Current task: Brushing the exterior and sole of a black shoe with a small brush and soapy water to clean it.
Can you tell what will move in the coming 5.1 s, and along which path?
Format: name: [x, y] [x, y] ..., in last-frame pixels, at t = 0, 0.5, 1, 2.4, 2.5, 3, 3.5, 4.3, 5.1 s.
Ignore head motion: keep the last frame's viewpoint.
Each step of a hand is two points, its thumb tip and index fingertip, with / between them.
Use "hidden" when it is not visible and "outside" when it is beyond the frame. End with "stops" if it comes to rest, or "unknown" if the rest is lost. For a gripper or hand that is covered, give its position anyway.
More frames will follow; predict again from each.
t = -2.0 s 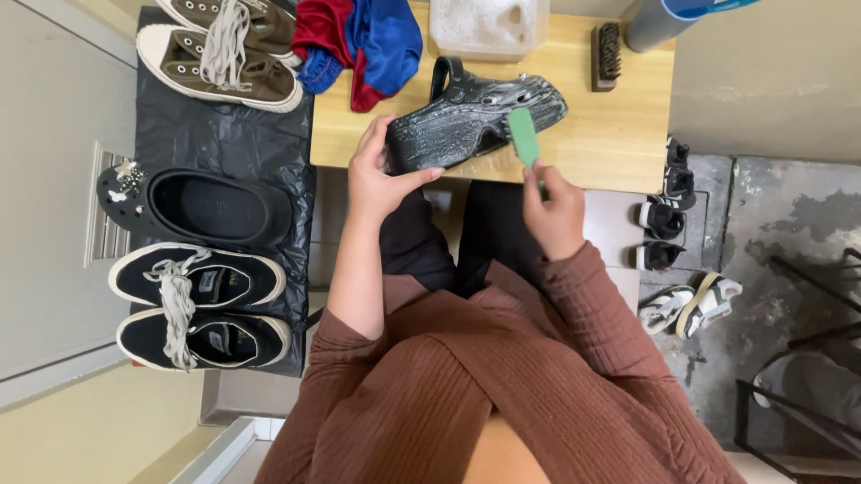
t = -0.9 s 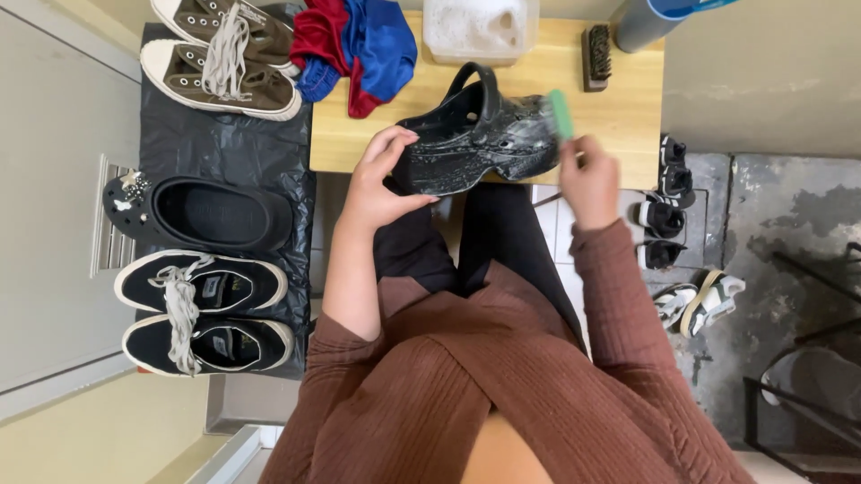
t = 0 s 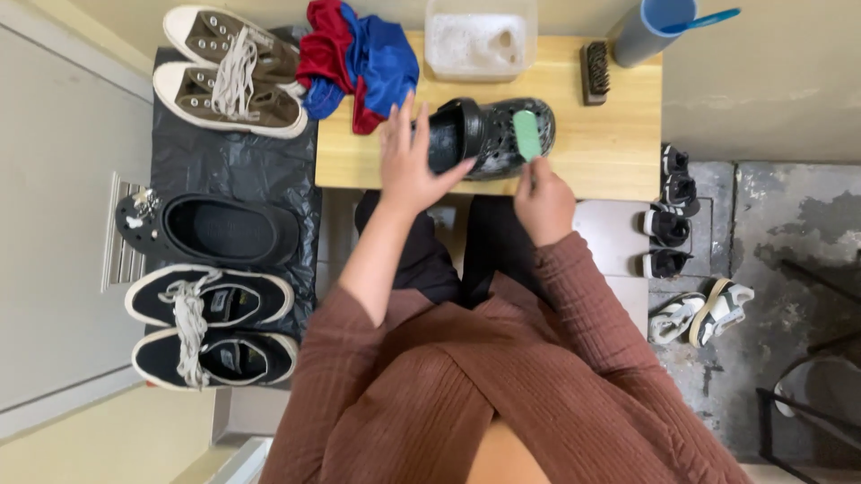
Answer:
small green brush: [527, 137] [521, 122] [505, 115] [494, 124] [479, 163] [491, 165] [557, 135] [545, 161] [544, 153]
left hand: [476, 163]/[429, 102] [469, 139]/[458, 100] [469, 138]/[456, 100] [460, 132]/[449, 99] [460, 134]/[449, 99] [465, 139]/[450, 100] stops
right hand: [524, 169]/[529, 174] [523, 152]/[527, 156] [506, 149]/[505, 153] [487, 160]/[490, 168] [475, 198]/[478, 187] [492, 196]/[496, 194] [551, 161]/[547, 170] [543, 183]/[542, 196] [538, 176]/[534, 190]

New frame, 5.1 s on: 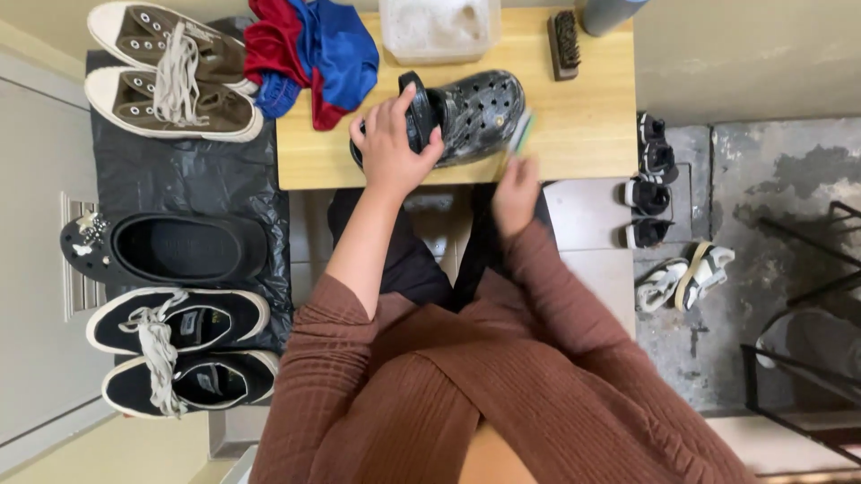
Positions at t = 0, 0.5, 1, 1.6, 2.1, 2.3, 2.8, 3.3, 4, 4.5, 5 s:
black platform clog: [447, 121] [446, 124] [440, 124] [441, 127] [454, 131] [453, 133] [458, 133] [452, 132] [446, 133] stops
small green brush: [519, 134] [545, 123] [535, 100] [530, 85] [503, 108] [531, 98] [508, 111] [538, 92] [544, 101] [477, 119] [555, 114]
left hand: [434, 131]/[412, 90] [406, 117]/[353, 74] [364, 131]/[357, 132] [362, 147]/[362, 107] [380, 156]/[401, 109] [379, 159]/[401, 113] [375, 161]/[398, 113] [374, 155]/[394, 113] [364, 158]/[376, 128] [371, 161]/[389, 130] [364, 165]/[378, 134]
right hand: [515, 159]/[512, 174] [543, 153]/[543, 169] [542, 124]/[542, 132] [533, 114]/[538, 126] [520, 137]/[518, 143] [537, 131]/[535, 133] [527, 141]/[529, 151] [543, 119]/[546, 127] [541, 134]/[545, 136] [479, 157]/[484, 166] [559, 140]/[558, 147]

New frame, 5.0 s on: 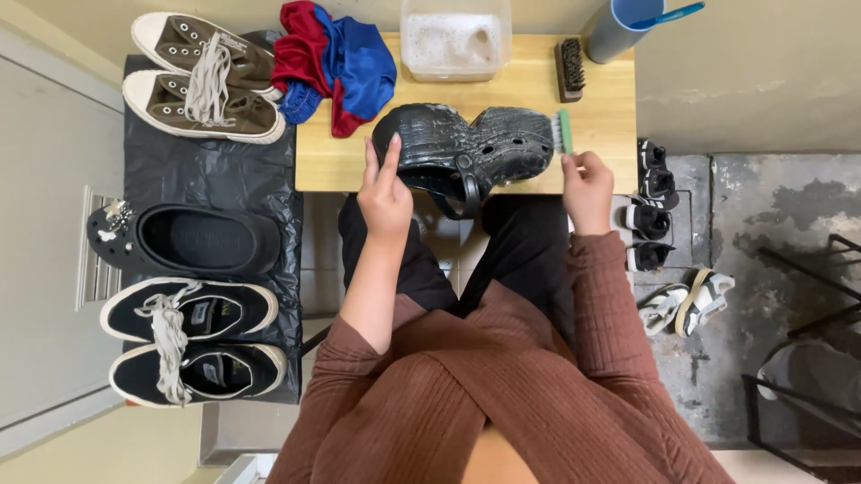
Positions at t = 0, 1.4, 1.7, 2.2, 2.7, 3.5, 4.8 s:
black platform clog: [464, 148] [460, 141] [456, 137] [450, 133] [451, 136] [459, 143] [479, 142]
small green brush: [564, 133] [501, 149] [499, 140] [538, 115] [501, 131] [546, 112] [444, 133]
left hand: [382, 169]/[399, 139] [387, 163]/[392, 132] [383, 162]/[384, 131] [385, 160]/[381, 135] [381, 159]/[377, 133] [390, 171]/[399, 144] [407, 176]/[413, 147]
right hand: [567, 157]/[565, 164] [502, 184]/[503, 197] [499, 175]/[499, 184] [531, 148]/[529, 157] [505, 163]/[508, 175] [543, 143]/[542, 153] [452, 175]/[454, 172]

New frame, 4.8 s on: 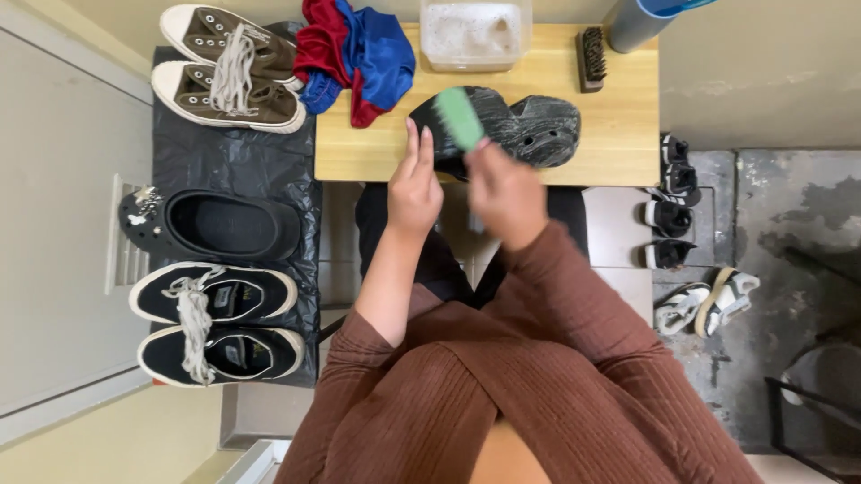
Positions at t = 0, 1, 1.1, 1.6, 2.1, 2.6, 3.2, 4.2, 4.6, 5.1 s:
black platform clog: [495, 129] [488, 129] [487, 130] [484, 139] [478, 136] [479, 149] [479, 129] [486, 141] stops
small green brush: [460, 120] [507, 110] [518, 109] [528, 129] [569, 123] [578, 130] [529, 119] [510, 134] [518, 121] [563, 98]
left hand: [423, 163]/[430, 133] [414, 164]/[422, 133] [416, 164]/[424, 134] [404, 165]/[413, 136] [401, 160]/[402, 135] [445, 139]/[411, 137] [456, 179]/[396, 103] [443, 204]/[424, 121] [444, 205]/[427, 124] [445, 204]/[435, 126]
right hand: [468, 162]/[470, 159] [514, 145]/[516, 147] [523, 141]/[525, 144] [536, 161]/[538, 171] [573, 149]/[568, 161] [577, 157]/[573, 166] [537, 146]/[539, 153] [515, 166]/[517, 180] [520, 150]/[519, 165] [570, 120]/[568, 130]

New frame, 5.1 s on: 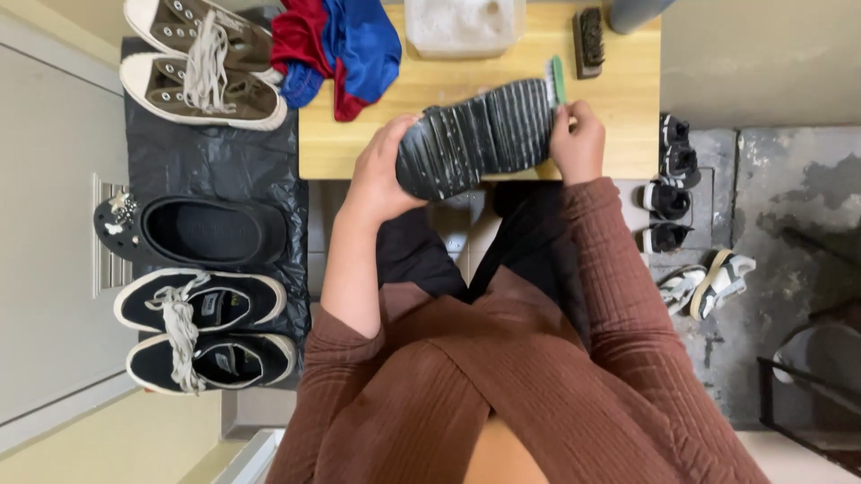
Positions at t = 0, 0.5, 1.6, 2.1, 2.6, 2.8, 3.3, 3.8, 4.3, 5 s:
small green brush: [557, 83] [508, 126] [511, 143] [556, 97] [553, 121] [559, 120] [516, 129] [432, 153] [456, 119] [429, 150]
left hand: [432, 201]/[418, 120] [426, 200]/[406, 116] [428, 199]/[403, 117] [428, 203]/[408, 124] [423, 200]/[409, 128] [424, 199]/[406, 123] [432, 200]/[405, 121] [434, 197]/[410, 119] [436, 199]/[422, 122] [429, 188]/[405, 106]
right hand: [564, 107]/[562, 117] [516, 159]/[514, 170] [518, 176]/[522, 196] [564, 119]/[560, 129] [558, 146]/[556, 159] [566, 141]/[564, 153] [523, 158]/[522, 175] [452, 185]/[460, 207] [465, 156]/[466, 171] [442, 186]/[449, 193]

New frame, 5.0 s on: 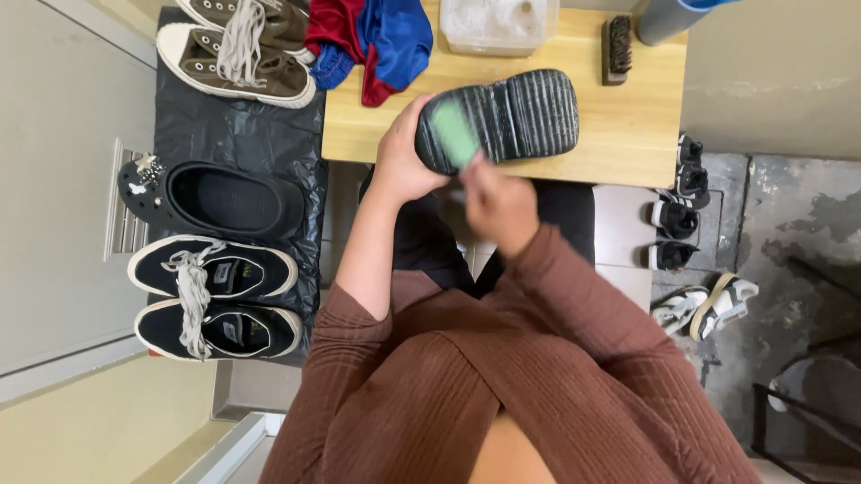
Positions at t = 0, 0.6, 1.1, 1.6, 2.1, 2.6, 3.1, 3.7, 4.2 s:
small green brush: [455, 136] [504, 137] [582, 122] [540, 136] [581, 98] [531, 103] [583, 98] [550, 140] [580, 139]
right hand: [464, 172]/[470, 180] [509, 170]/[510, 183] [579, 146]/[577, 160] [548, 168]/[549, 183] [582, 122]/[581, 135] [531, 136]/[533, 149] [588, 119]/[584, 132] [557, 172]/[560, 192] [577, 167]/[571, 177]

